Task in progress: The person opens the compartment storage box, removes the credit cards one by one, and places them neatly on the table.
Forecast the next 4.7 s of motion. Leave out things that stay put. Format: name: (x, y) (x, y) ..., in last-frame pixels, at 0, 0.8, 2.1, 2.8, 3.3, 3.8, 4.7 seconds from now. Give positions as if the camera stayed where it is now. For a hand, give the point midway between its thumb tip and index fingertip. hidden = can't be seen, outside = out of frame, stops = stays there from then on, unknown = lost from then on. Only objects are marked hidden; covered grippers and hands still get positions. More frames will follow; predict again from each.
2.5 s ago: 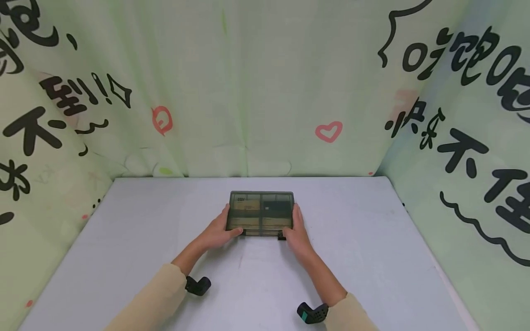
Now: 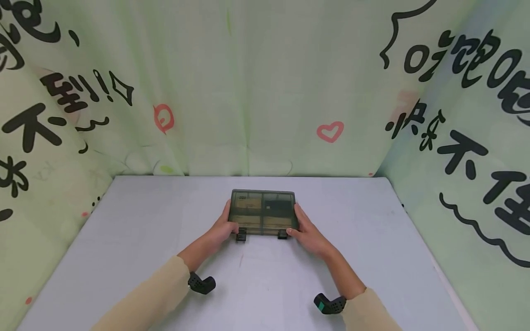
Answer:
right hand: (298, 214) (301, 217) (307, 194) (305, 179) (301, 186) (303, 196) (292, 199)

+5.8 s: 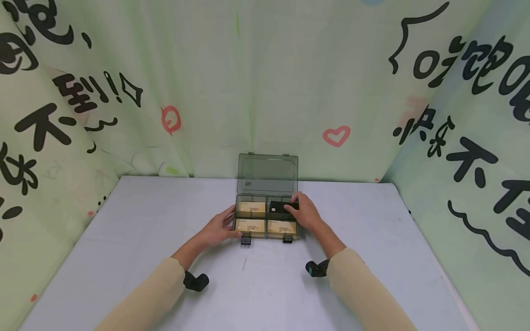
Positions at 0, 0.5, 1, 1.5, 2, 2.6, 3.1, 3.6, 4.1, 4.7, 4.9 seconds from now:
black credit card: (283, 208) (283, 208) (285, 206) (294, 199) (307, 202) (316, 209) (315, 214) stops
right hand: (296, 204) (298, 206) (301, 202) (310, 196) (321, 197) (330, 203) (329, 208) (328, 210) (325, 209) (318, 211) (314, 213)

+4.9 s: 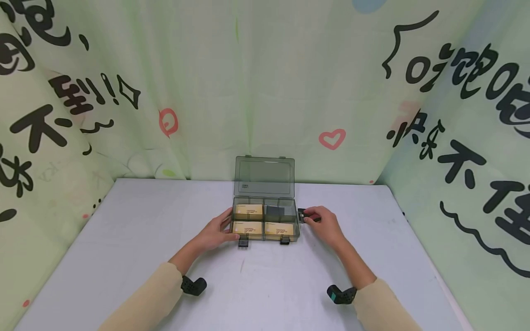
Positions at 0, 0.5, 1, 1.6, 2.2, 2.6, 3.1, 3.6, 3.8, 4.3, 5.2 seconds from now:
gold credit card: (279, 229) (279, 229) (279, 229) (279, 229) (278, 228) (279, 228) (280, 229) (282, 226) (285, 221) (295, 217) (308, 218)
right hand: (311, 215) (305, 218) (298, 221) (293, 225) (294, 223) (297, 224) (297, 225) (300, 221) (303, 217) (312, 212) (324, 216)

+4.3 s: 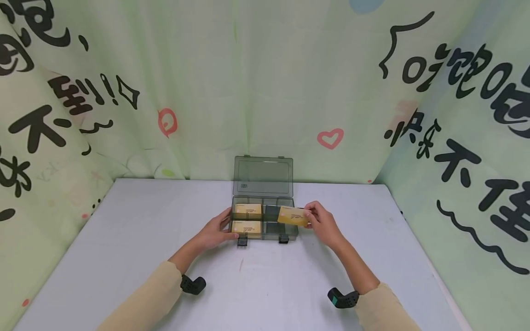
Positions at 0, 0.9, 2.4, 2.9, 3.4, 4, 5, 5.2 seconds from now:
gold credit card: (293, 216) (306, 216) (313, 234) (310, 232) stops
right hand: (311, 211) (322, 215) (330, 227) (329, 227) (329, 227) (327, 222) (306, 211) (302, 210)

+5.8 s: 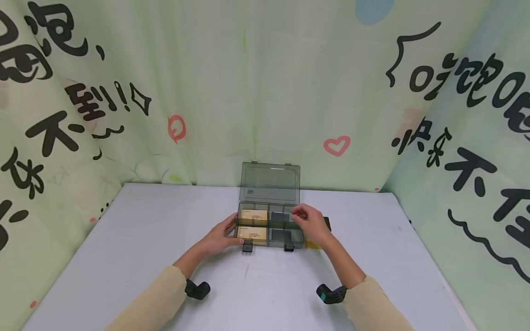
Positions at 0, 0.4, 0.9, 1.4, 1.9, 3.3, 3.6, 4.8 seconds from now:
right hand: (298, 214) (291, 212) (283, 211) (276, 212) (272, 212) (268, 211) (268, 212) (273, 209)

